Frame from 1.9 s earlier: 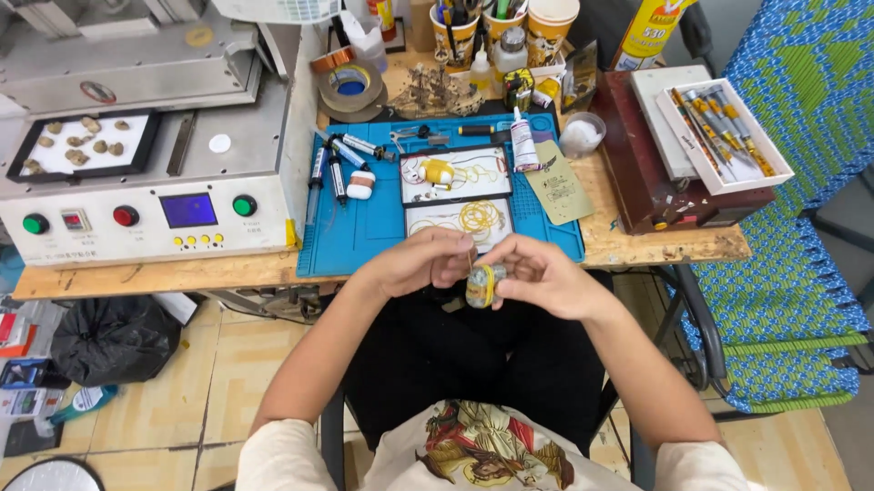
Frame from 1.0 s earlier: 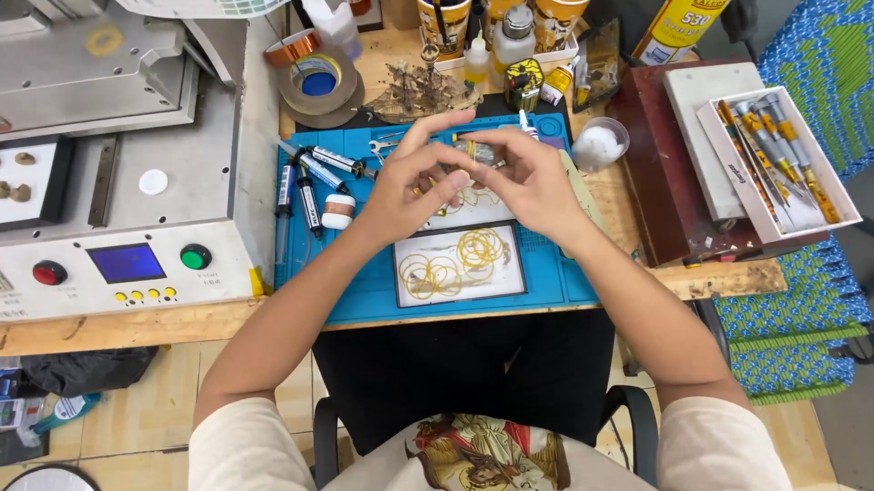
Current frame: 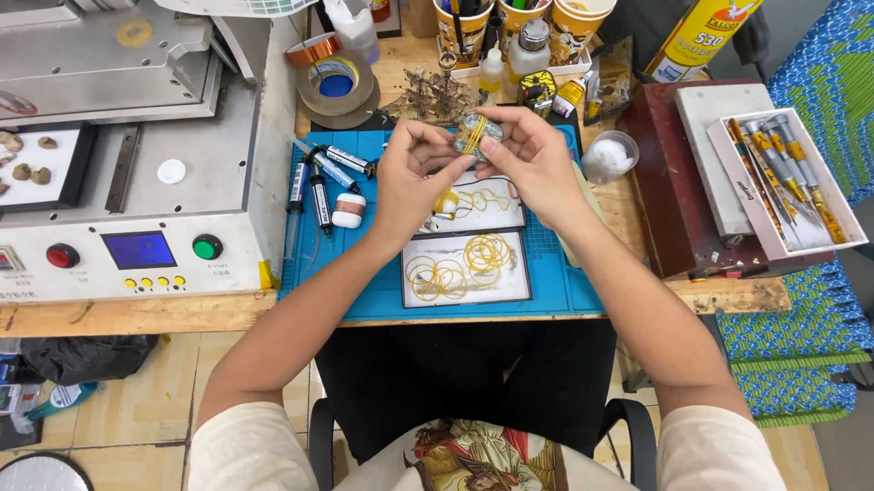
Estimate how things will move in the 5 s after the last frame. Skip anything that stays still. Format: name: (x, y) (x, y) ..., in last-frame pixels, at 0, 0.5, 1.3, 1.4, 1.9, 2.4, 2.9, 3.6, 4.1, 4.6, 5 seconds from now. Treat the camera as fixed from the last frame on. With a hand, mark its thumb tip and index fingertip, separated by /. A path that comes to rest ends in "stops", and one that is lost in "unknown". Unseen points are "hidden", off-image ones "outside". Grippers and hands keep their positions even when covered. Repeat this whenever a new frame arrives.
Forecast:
small clear jar wrapped in yellow rubber bands: (477, 135) (474, 136) (476, 137) (477, 137) (569, 80) (529, 98) (524, 101) (517, 110) stops
left hand: (471, 159)/(443, 147) (471, 156)/(445, 117) (469, 164)/(462, 112) (471, 168)/(462, 112) (480, 216)/(475, 205) (478, 207)/(474, 200) (483, 196)/(477, 195) (472, 187)/(484, 180) (467, 200)/(481, 197) (471, 189)/(479, 180) (501, 206)/(500, 203)
right hand: (485, 140)/(483, 107) (482, 141)/(485, 116) (482, 142)/(486, 108) (481, 142)/(486, 114) (574, 81)/(581, 67) (535, 99)/(541, 83) (528, 102)/(532, 84) stops

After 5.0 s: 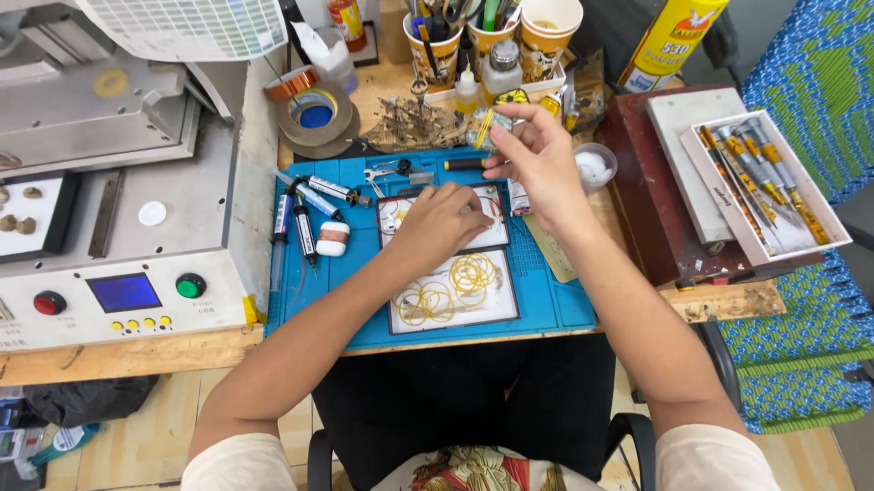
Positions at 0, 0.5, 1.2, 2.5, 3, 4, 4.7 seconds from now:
small clear jar wrapped in yellow rubber bands: (488, 130) (470, 142) (443, 188) (473, 139) (467, 143) (471, 150) (440, 191)
yellow rubber band: (489, 221) (448, 181) (438, 174) (460, 164) (461, 175) (451, 172) (434, 178)
left hand: (482, 226)/(482, 224) (445, 185)/(445, 176) (425, 164)/(431, 162) (454, 211)/(456, 216) (455, 202)/(465, 202) (432, 181)/(435, 197) (419, 162)/(440, 157)
right hand: (497, 127)/(500, 106) (478, 142)/(478, 118) (450, 188)/(444, 158) (483, 135)/(477, 114) (477, 142)/(474, 115) (486, 146)/(479, 122) (449, 193)/(438, 169)

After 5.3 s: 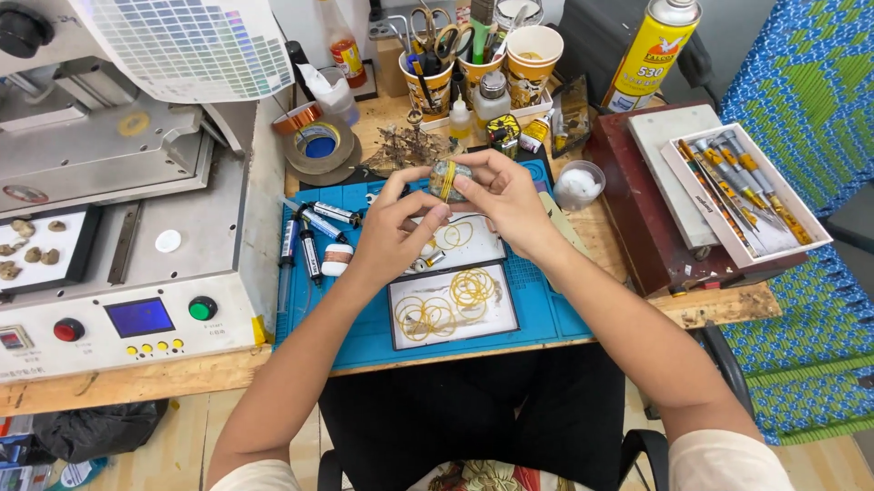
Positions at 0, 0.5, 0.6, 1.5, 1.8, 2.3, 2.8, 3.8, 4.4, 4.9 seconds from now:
small clear jar wrapped in yellow rubber bands: (449, 180) (449, 179) (447, 181) (438, 198) (438, 197) (443, 186) (438, 187) (453, 178) (469, 169) (446, 204)
yellow rubber band: hidden hidden hidden hidden hidden hidden hidden (455, 237) (451, 220) (428, 189)
left hand: (441, 205)/(447, 207) (440, 207)/(433, 188) (442, 208)/(427, 177) (450, 218)/(443, 172) (448, 216)/(440, 172) (442, 210)/(426, 159) (442, 212)/(420, 163) (455, 246)/(453, 243) (444, 214)/(445, 201) (418, 190)/(421, 177)
right hand: (456, 178)/(451, 156) (456, 179)/(451, 155) (454, 181)/(449, 157) (444, 195)/(444, 158) (443, 196)/(442, 162) (446, 189)/(446, 158) (442, 196)/(442, 158) (457, 177)/(455, 156) (470, 161)/(460, 135) (441, 205)/(436, 178)

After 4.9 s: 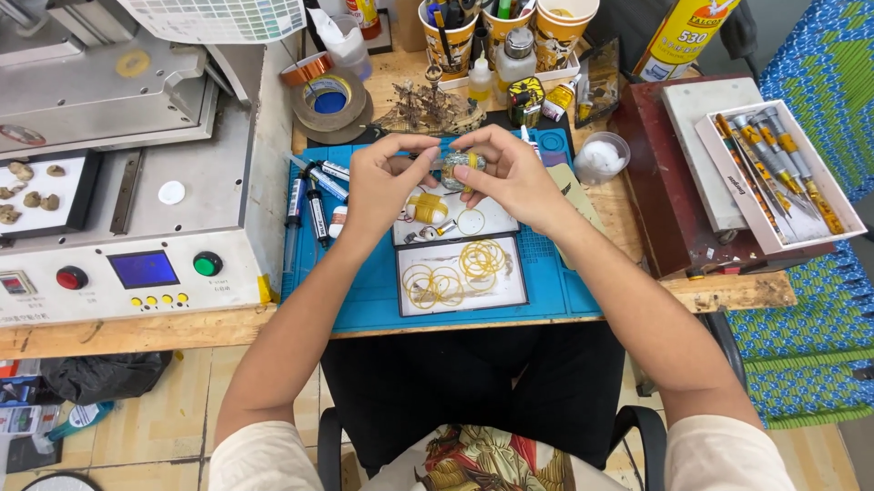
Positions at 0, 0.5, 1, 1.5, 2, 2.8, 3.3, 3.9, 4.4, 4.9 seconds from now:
small clear jar wrapped in yellow rubber bands: (463, 170) (459, 179) (458, 181) (477, 147) (495, 126) (456, 192) (466, 172) (469, 159) (463, 171) (488, 136)
yellow rubber band: (445, 153) (449, 163) (452, 165) (464, 158) (465, 147) (455, 172) (462, 166) (456, 160) (454, 159) (464, 165)
left hand: (435, 154)/(439, 139) (444, 161)/(445, 130) (445, 163)/(444, 130) (454, 168)/(459, 154) (445, 162)/(449, 174) (441, 169)/(458, 157) (452, 176)/(464, 167) (446, 174)/(453, 165) (439, 163)/(456, 149) (453, 187)/(454, 203)
right hand: (458, 171)/(454, 142) (455, 181)/(445, 157) (452, 181)/(441, 161) (481, 142)/(476, 126) (509, 120)/(497, 106) (449, 198)/(446, 182) (456, 178)/(454, 149) (462, 163)/(459, 138) (459, 172)/(455, 147) (497, 131)/(494, 116)

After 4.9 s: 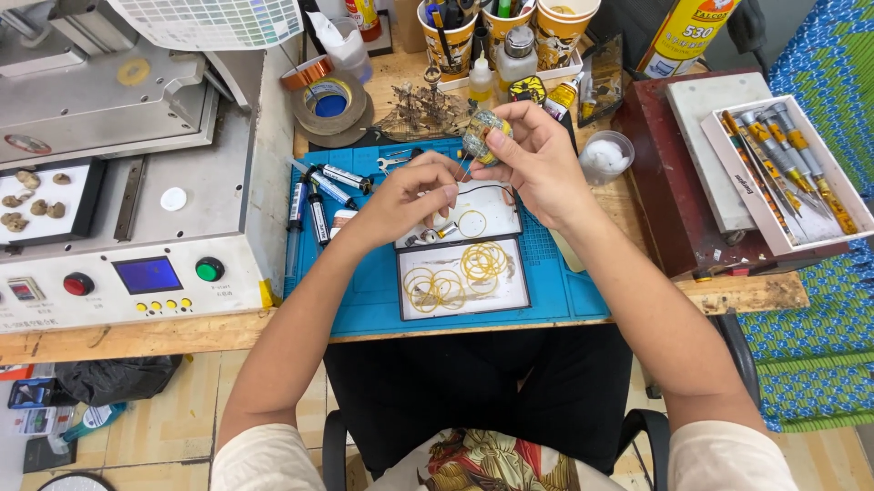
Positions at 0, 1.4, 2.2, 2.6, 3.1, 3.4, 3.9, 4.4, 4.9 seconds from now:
small clear jar wrapped in yellow rubber bands: (486, 136) (489, 134) (508, 114) (503, 118) (467, 177) (461, 169) (462, 174) (468, 163) (481, 144)
yellow rubber band: (463, 166) (460, 160) (475, 152) (471, 165) (446, 165) (439, 168) (446, 179) (452, 181) (455, 156)
left hand: (452, 188)/(453, 205) (438, 160)/(453, 190) (466, 194)/(473, 186) (468, 207)/(472, 208) (433, 149)/(440, 175) (434, 152)/(454, 148) (446, 165)/(462, 152) (444, 158)/(462, 153) (445, 162)/(437, 139)
right hand: (496, 131)/(492, 116) (489, 130)/(498, 116) (516, 107)/(520, 103) (518, 108)/(515, 104) (471, 180)/(464, 158) (458, 180)/(460, 149) (459, 188)/(456, 163) (460, 171)/(474, 146) (478, 140)/(479, 119)

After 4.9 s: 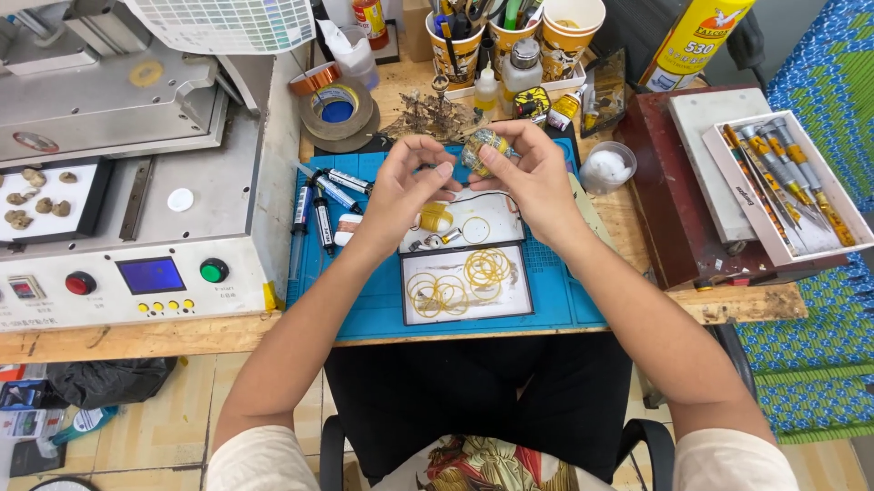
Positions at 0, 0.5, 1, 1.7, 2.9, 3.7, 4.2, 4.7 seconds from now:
small clear jar wrapped in yellow rubber bands: (486, 153) (475, 166) (471, 159) (469, 160) (471, 160) (490, 138) (478, 150) (456, 182)
yellow rubber band: (475, 229) (475, 229) (475, 229) (475, 229) (475, 229) (475, 230) (454, 171) (446, 154)
left hand: (450, 170)/(443, 147) (466, 190)/(465, 151) (460, 182)/(455, 132) (459, 183)/(457, 137) (452, 181)/(458, 138) (478, 220)/(470, 212) (451, 171)/(451, 166) (438, 158)/(433, 144)
right hand: (484, 149)/(485, 128) (476, 159)/(474, 138) (478, 157)/(474, 126) (478, 159)/(468, 130) (478, 161)/(473, 132) (495, 140)/(499, 118) (485, 149)/(485, 126) (459, 181)/(459, 144)

